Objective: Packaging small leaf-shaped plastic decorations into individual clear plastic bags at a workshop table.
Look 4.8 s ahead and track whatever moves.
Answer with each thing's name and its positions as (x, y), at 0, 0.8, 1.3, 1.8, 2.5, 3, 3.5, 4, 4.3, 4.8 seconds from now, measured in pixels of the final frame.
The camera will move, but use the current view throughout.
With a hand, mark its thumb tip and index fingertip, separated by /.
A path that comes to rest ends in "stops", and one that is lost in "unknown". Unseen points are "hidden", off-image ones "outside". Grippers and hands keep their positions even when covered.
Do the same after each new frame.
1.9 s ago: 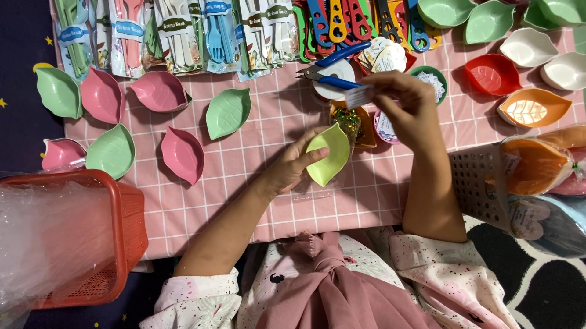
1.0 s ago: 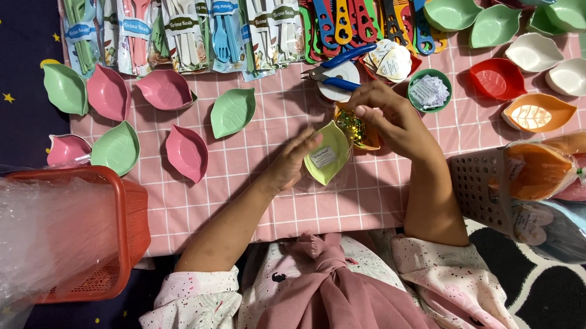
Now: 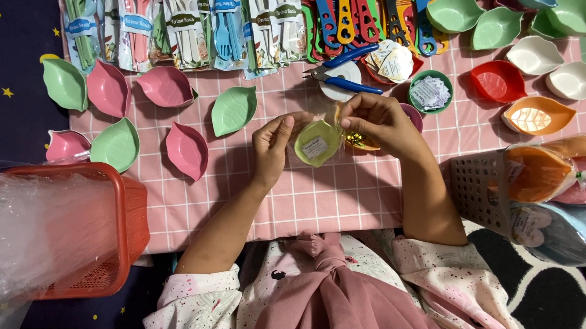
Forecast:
yellow-green leaf dish in clear plastic bag: (318, 143) (317, 173) (317, 171) (316, 174) (315, 181) (315, 182) (321, 179) (318, 169) (319, 166) (325, 166)
small white printed label: (314, 147) (309, 176) (307, 175) (308, 179) (305, 186) (306, 187) (312, 182) hidden hidden hidden
left hand: (290, 118)/(307, 113) (313, 137)/(326, 138) (314, 147)/(326, 142) (320, 139)/(327, 132) (318, 151)/(325, 149) (324, 153)/(328, 144) (323, 152)/(322, 146) (307, 141)/(307, 141) (308, 143)/(307, 141) (313, 150)/(310, 142)
right hand: (338, 128)/(337, 117) (346, 138)/(341, 106) (341, 132)/(336, 129) (331, 136)/(325, 136) (330, 152)/(329, 148) (329, 151)/(321, 142) (325, 150)/(323, 143) (321, 150)/(318, 146) (318, 144)/(314, 140) (314, 144)/(313, 134)

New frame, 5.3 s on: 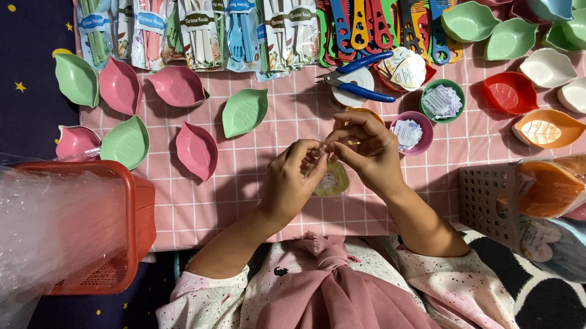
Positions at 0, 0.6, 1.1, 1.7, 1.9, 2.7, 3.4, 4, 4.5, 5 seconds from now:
yellow-green leaf dish in clear plastic bag: (331, 178) (323, 158) (321, 162) (327, 160) (325, 160) (316, 162) (309, 160) (314, 161) (310, 158) (325, 161)
left hand: (324, 156)/(320, 150) (311, 147)/(311, 146) (314, 143)/(312, 144) (321, 152)/(316, 146) (322, 151)/(317, 148) (316, 145)/(312, 152) (323, 151)/(318, 153) (318, 146)/(313, 154) (325, 151)/(318, 152) (317, 146)/(315, 149)
right hand: (330, 144)/(336, 115) (321, 150)/(329, 125) (322, 149)/(319, 144) (332, 149)/(322, 144) (331, 149)/(321, 143) (326, 155)/(322, 153) (326, 153)/(322, 150) (326, 154)/(321, 155) (326, 151)/(321, 150) (325, 146)/(316, 133)

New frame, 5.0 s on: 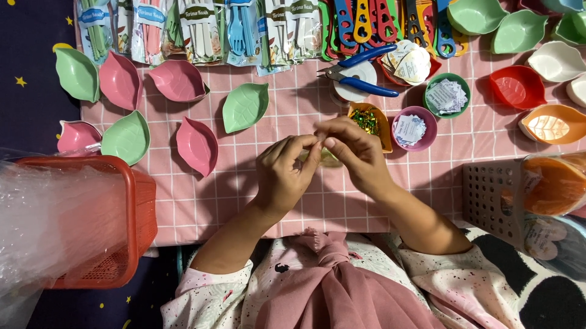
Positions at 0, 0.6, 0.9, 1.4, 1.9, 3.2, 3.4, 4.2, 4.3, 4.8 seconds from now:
yellow-green leaf dish in clear plastic bag: (326, 156) (322, 166) (317, 183) (315, 182) (312, 171) stops
small white printed label: hidden hidden (310, 195) (307, 192) (307, 182) stops
left hand: (318, 142)/(316, 145) (323, 149)/(328, 145) (325, 156)/(337, 147) (327, 151)/(333, 149) (322, 138)/(327, 144) (315, 130)/(322, 138) (316, 130)/(323, 138) (318, 132)/(324, 139) stops
right hand: (326, 142)/(317, 128) (333, 136)/(328, 143) (334, 143)/(330, 148) (334, 141)/(328, 147) (359, 130)/(358, 121) (387, 128)/(381, 123) (385, 129)/(383, 125) (385, 122)/(375, 119) (384, 125)/(375, 120) (386, 132)/(383, 128)

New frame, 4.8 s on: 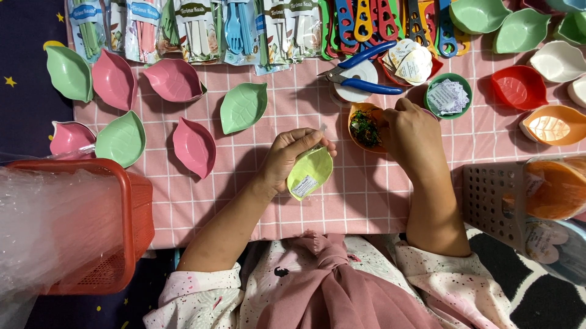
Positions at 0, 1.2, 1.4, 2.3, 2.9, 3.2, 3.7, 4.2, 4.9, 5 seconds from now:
yellow-green leaf dish in clear plastic bag: (309, 171) (312, 171) (316, 173) (312, 168) (312, 168) (312, 168) (314, 171) (312, 167) (309, 156) (309, 156)
gold twist tie: hidden hidden hidden hidden hidden (373, 123) (343, 141) (335, 138) (328, 133) (329, 133)
left hand: (319, 133)/(326, 141) (328, 135)/(334, 144) (335, 142)/(340, 147) (322, 129)/(328, 137) (323, 131)/(329, 140) (322, 131)/(329, 140) (332, 142)/(337, 148) (327, 137)/(332, 143) (319, 133)/(323, 138) (317, 133)/(323, 138)
right hand: (386, 132)/(384, 128) (374, 135)/(367, 129) (350, 152)/(345, 142) (388, 118)/(383, 110) (370, 129)/(371, 125) (374, 129)/(374, 122) (345, 150)/(341, 142) (340, 140)/(338, 141) (342, 126)/(341, 132) (340, 129)/(339, 130)

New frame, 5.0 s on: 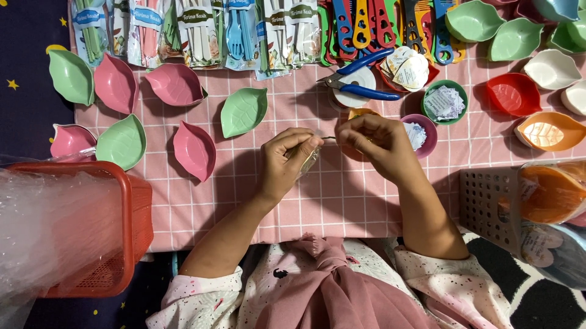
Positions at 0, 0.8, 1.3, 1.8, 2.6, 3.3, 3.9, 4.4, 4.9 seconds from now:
yellow-green leaf dish in clear plastic bag: (309, 161) (305, 165) (319, 173) (314, 171) (319, 171) (321, 181) (316, 171) (325, 141) (310, 155)
small white printed label: hidden (300, 179) (322, 184) (315, 183) (318, 189) (320, 194) hidden hidden hidden
gold twist tie: (329, 138) (327, 141) (325, 150) (324, 148) (322, 150) (323, 154) (319, 154) (323, 151) (324, 151)
left hand: (317, 138)/(322, 143) (313, 135)/(320, 139) (320, 145)/(324, 151) (321, 143)/(323, 143) (319, 150)/(322, 142) (321, 156)/(325, 145) (319, 148)/(310, 138) (317, 150)/(318, 143) (329, 159)/(325, 146)
right hand: (339, 134)/(338, 136) (340, 141)/(342, 141) (327, 156)/(330, 156) (322, 151)/(325, 153) (324, 150)/(328, 150) (326, 154)/(328, 153) (319, 157)/(319, 149) (326, 157)/(326, 154) (325, 154)/(328, 148)

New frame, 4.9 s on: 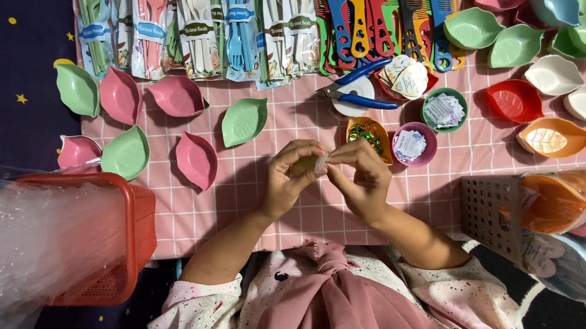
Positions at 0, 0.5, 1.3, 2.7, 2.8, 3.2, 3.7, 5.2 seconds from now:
yellow-green leaf dish in clear plastic bag: (309, 165) (325, 169) stops
gold twist tie: (323, 161) (320, 153) (322, 150) (319, 151) (319, 152) (321, 149) (330, 146) (330, 148)
left hand: (328, 169)/(324, 156) (324, 159)/(327, 155) (319, 149)/(321, 140) (312, 153)/(313, 148) (317, 154)/(313, 146) (317, 152)/(313, 150) (341, 177)/(335, 143) (323, 170)/(328, 161)
right hand: (324, 164)/(327, 159) (329, 150)/(324, 140) (330, 148)/(331, 148) (322, 150)/(328, 150) (321, 151)/(325, 152) (326, 150)/(328, 152) (330, 144)/(334, 146) (331, 147)/(336, 149)

